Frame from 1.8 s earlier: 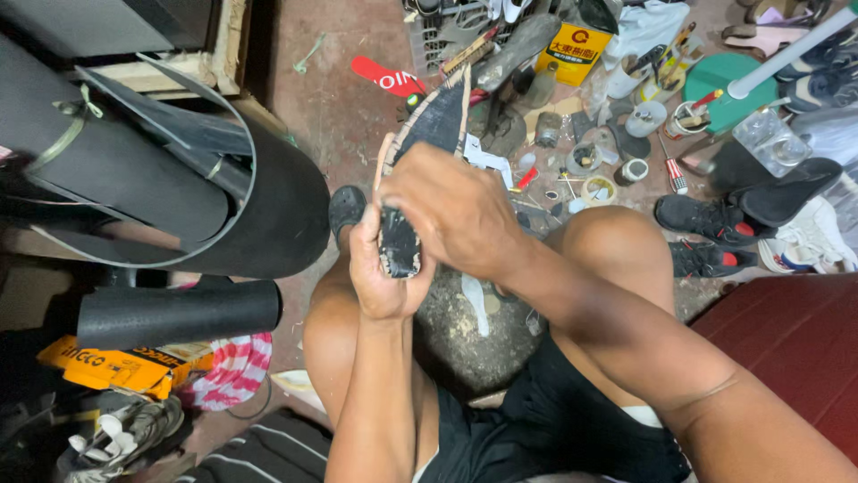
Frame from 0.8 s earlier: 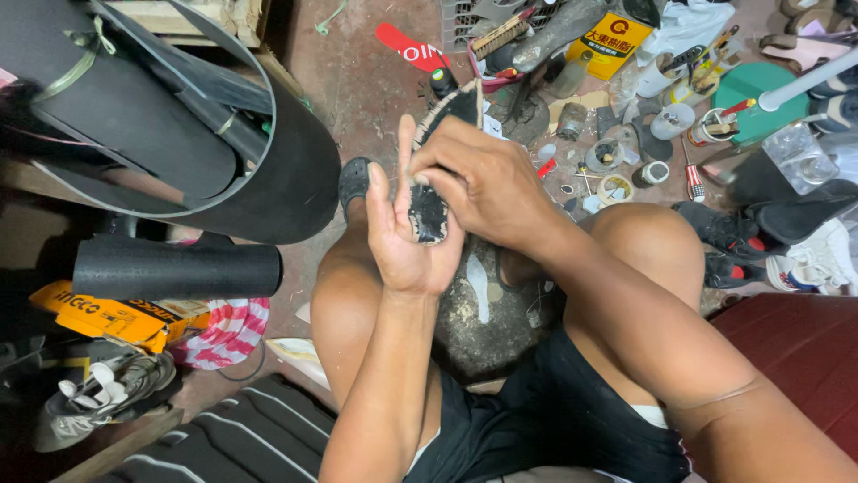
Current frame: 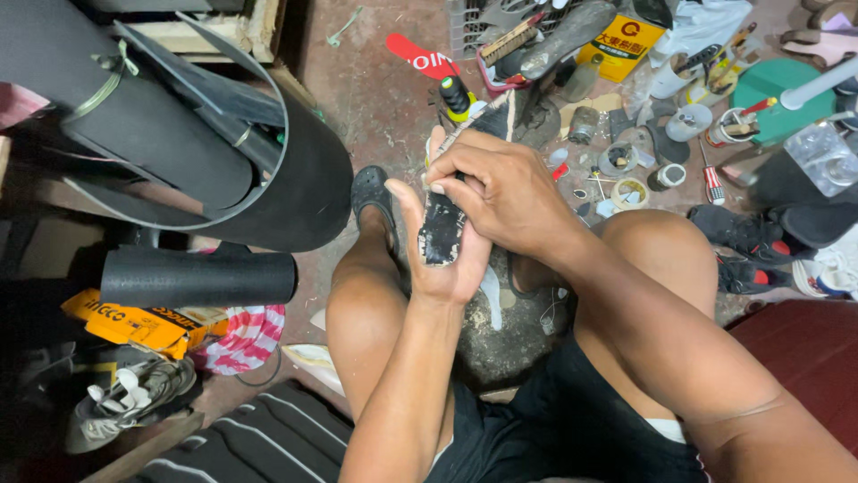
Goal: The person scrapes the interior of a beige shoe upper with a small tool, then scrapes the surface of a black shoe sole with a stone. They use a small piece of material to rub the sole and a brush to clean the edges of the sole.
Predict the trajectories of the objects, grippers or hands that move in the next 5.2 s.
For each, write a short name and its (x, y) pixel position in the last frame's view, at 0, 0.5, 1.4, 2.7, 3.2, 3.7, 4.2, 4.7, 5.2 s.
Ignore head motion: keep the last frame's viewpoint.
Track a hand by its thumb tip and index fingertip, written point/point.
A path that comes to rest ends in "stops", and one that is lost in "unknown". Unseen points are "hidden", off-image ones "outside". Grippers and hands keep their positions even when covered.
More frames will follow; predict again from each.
black pointed shoe sole with beige edging: (456, 174) (439, 167) (419, 177) (393, 170) (384, 176) (384, 181) (382, 167) (396, 172) (390, 190)
small beige lump of rubbing material: (428, 184) (415, 209) (393, 254) hidden (379, 255) (371, 263) (409, 204) (388, 216) (377, 241)
left hand: (390, 189)/(445, 136) (385, 181)/(419, 134) (387, 181)/(406, 151) (348, 183)/(357, 124) (343, 187)/(343, 137) (349, 186)/(341, 149) (338, 173)/(336, 116) (352, 183)/(352, 121) (349, 191)/(355, 143)
right hand: (444, 186)/(437, 175) (412, 223)/(409, 216) (403, 248)/(395, 242) (407, 222)/(397, 219) (399, 252)/(385, 248) (392, 264)/(379, 256) (425, 207)/(418, 202) (400, 219)/(391, 212) (397, 242)/(383, 236)

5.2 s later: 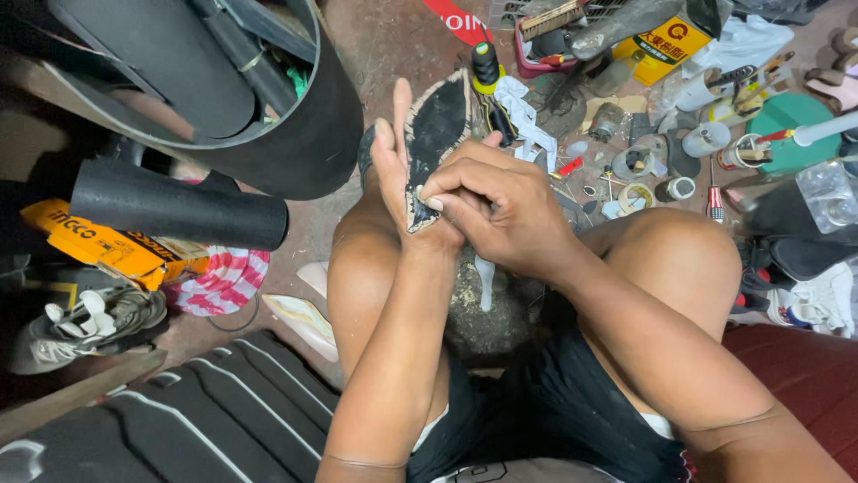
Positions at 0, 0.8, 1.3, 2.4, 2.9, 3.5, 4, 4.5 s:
black pointed shoe sole with beige edging: (432, 145) (410, 144) (407, 144) (443, 125) (527, 102) hidden hidden hidden
small beige lump of rubbing material: (422, 193) (427, 183) (431, 189) (412, 224) (493, 214) hidden hidden hidden
left hand: (392, 136)/(403, 87) (394, 139)/(374, 95) (390, 141)/(365, 93) (389, 144)/(398, 54) (465, 125)/(456, 41) (486, 89)/(478, 74) (513, 77)/(490, 72) (511, 74)/(485, 66)
right hand: (443, 198)/(431, 188) (437, 198)/(442, 188) (443, 215)/(441, 194) (555, 163)/(553, 158) (506, 234)/(509, 211) (612, 192)/(612, 189) (578, 204)/(581, 198) (553, 227)/(566, 219)

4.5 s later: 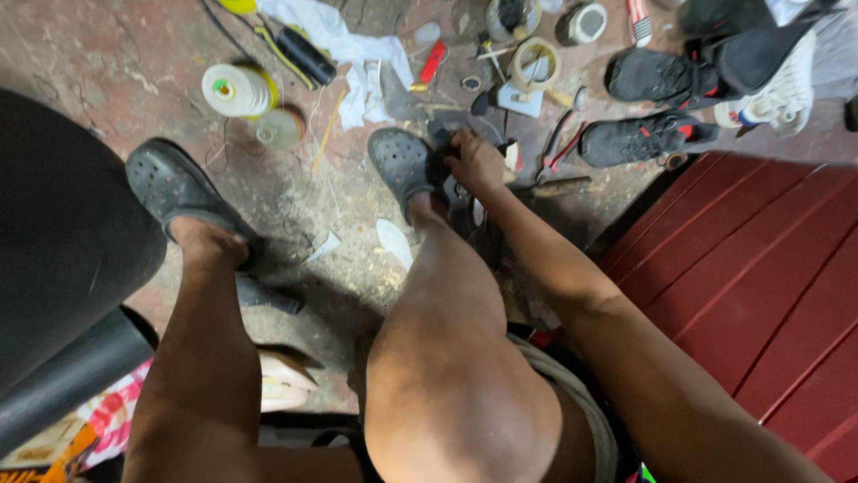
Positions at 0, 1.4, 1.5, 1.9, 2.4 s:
large metal scissors: (456, 168) outside outside outside outside
left hand: (116, 163)/(106, 127) outside outside outside outside
right hand: (447, 159)/(456, 141) outside outside outside outside

